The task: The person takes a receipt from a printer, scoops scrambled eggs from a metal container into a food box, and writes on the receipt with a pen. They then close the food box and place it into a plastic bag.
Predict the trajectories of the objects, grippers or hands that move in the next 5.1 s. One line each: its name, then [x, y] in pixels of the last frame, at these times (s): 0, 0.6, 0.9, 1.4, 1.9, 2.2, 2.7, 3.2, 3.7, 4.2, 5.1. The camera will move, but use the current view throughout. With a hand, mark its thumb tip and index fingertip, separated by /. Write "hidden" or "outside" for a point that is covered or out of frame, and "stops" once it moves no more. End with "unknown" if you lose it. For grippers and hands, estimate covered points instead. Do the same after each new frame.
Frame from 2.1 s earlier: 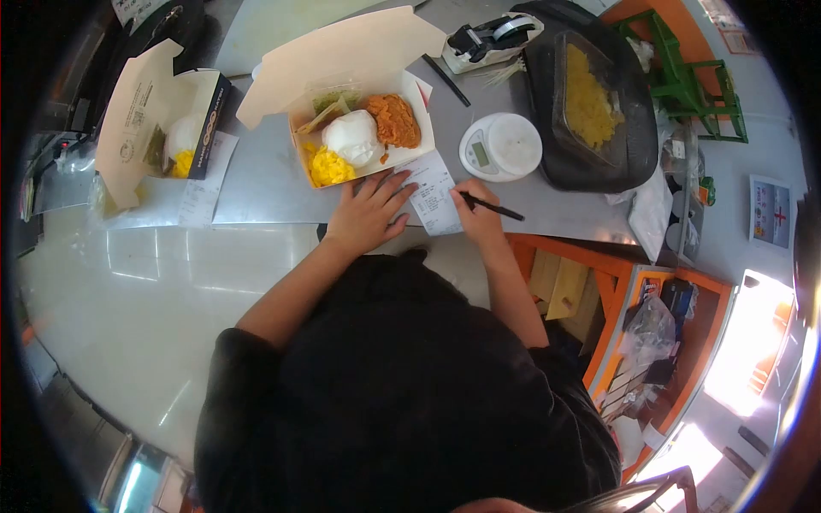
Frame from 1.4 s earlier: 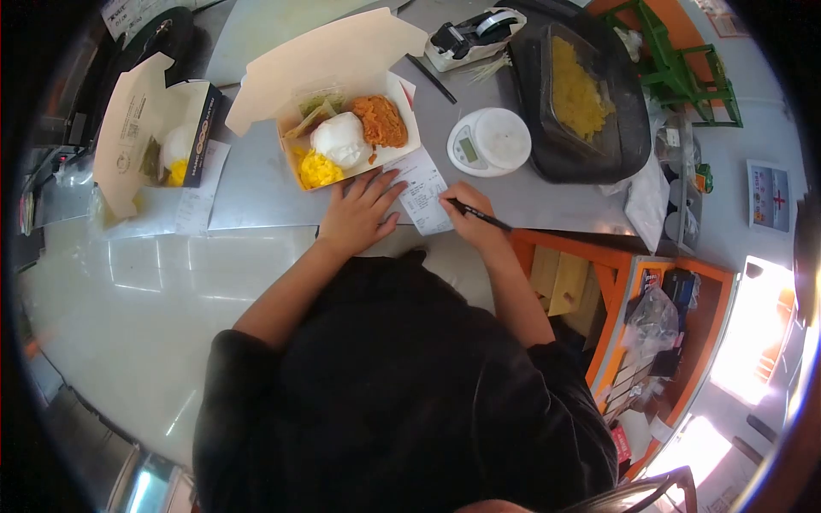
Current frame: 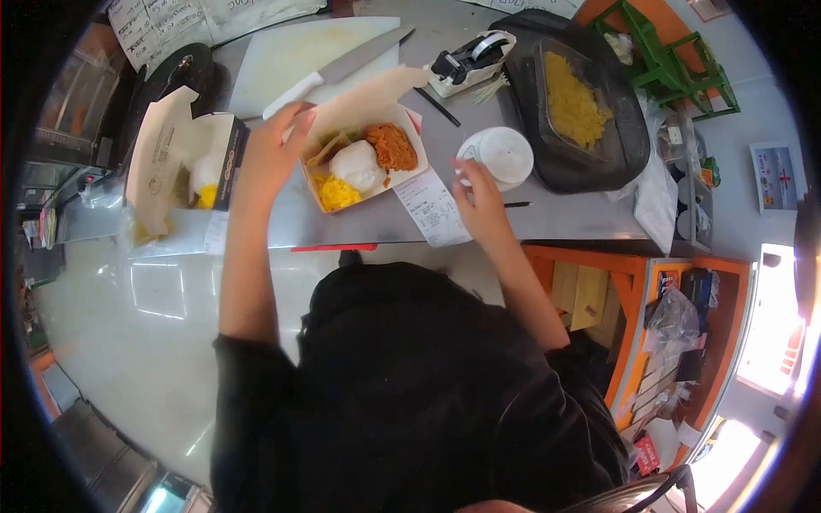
black pen: [511, 205] [511, 205] [511, 205] [474, 211] [497, 207] stops
left hand: [312, 115]/[306, 105] [424, 243]/[438, 229] [474, 275]/[488, 267] [443, 222]/[464, 217] [325, 182]/[335, 168] [301, 103]/[291, 80] [335, 171]/[303, 146] [328, 149]/[285, 132] [329, 128]/[291, 125] [335, 143]/[311, 112] [346, 182]/[369, 155]
right hand: [455, 187]/[452, 168] [405, 104]/[406, 103] [411, 116]/[414, 123] [410, 109]/[407, 112] [403, 126]/[402, 129] [428, 102]/[428, 99] [385, 151]/[406, 119] [390, 129]/[416, 115] [388, 114]/[421, 129] [403, 125]/[418, 100] [398, 166]/[377, 138]

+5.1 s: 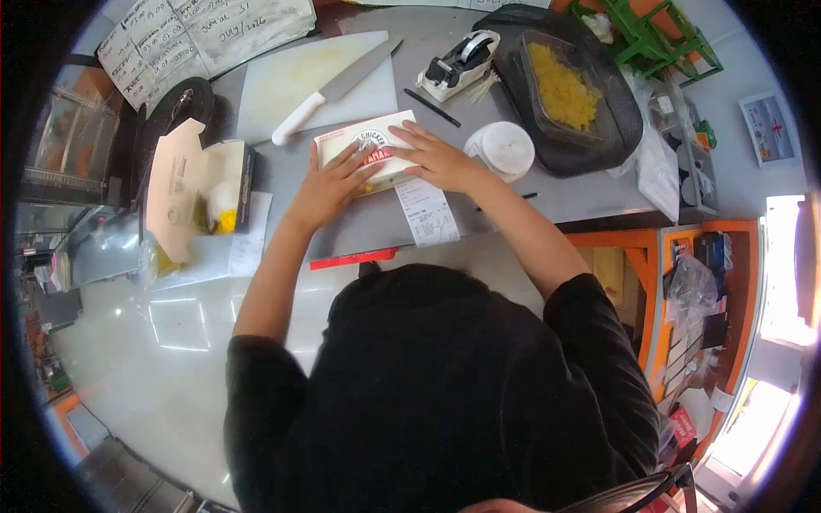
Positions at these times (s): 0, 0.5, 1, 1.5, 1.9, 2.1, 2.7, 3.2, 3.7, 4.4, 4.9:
white and red chicken meal box: [368, 154] [370, 149] [366, 148] [368, 148] [367, 148] [366, 147] [372, 147] [375, 148] [391, 150] [399, 155] [399, 155]
piece of clear tape: hidden hidden hidden hidden [454, 89] [403, 150] [393, 172] [409, 171] hidden hidden hidden
left hand: [362, 192]/[380, 163] [362, 185]/[378, 171] [354, 187]/[371, 170] [356, 185]/[372, 169] [353, 185]/[369, 166] [355, 188]/[369, 163] [357, 183]/[375, 163] [366, 191]/[378, 163] [377, 181]/[373, 116] [476, 266]/[483, 257] [711, 217]/[713, 235]
right hand: [408, 171]/[385, 147] [456, 67]/[456, 70] [446, 59]/[437, 62] [428, 72]/[431, 73] [450, 94]/[456, 94] [406, 154]/[408, 144] [385, 187]/[402, 159] [403, 186]/[422, 168] [411, 226]/[414, 200] [565, 223]/[569, 210] [588, 227]/[586, 221]

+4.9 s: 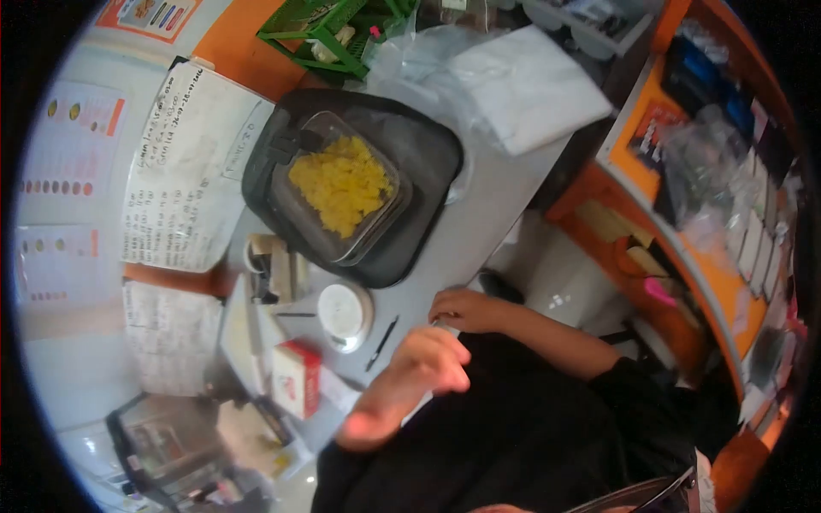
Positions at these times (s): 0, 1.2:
clear pack of white plastic bags: [529, 87] [566, 33]
left hand: [325, 432]/[442, 387] [528, 47]/[495, 31]
right hand: [449, 317]/[438, 318] outside

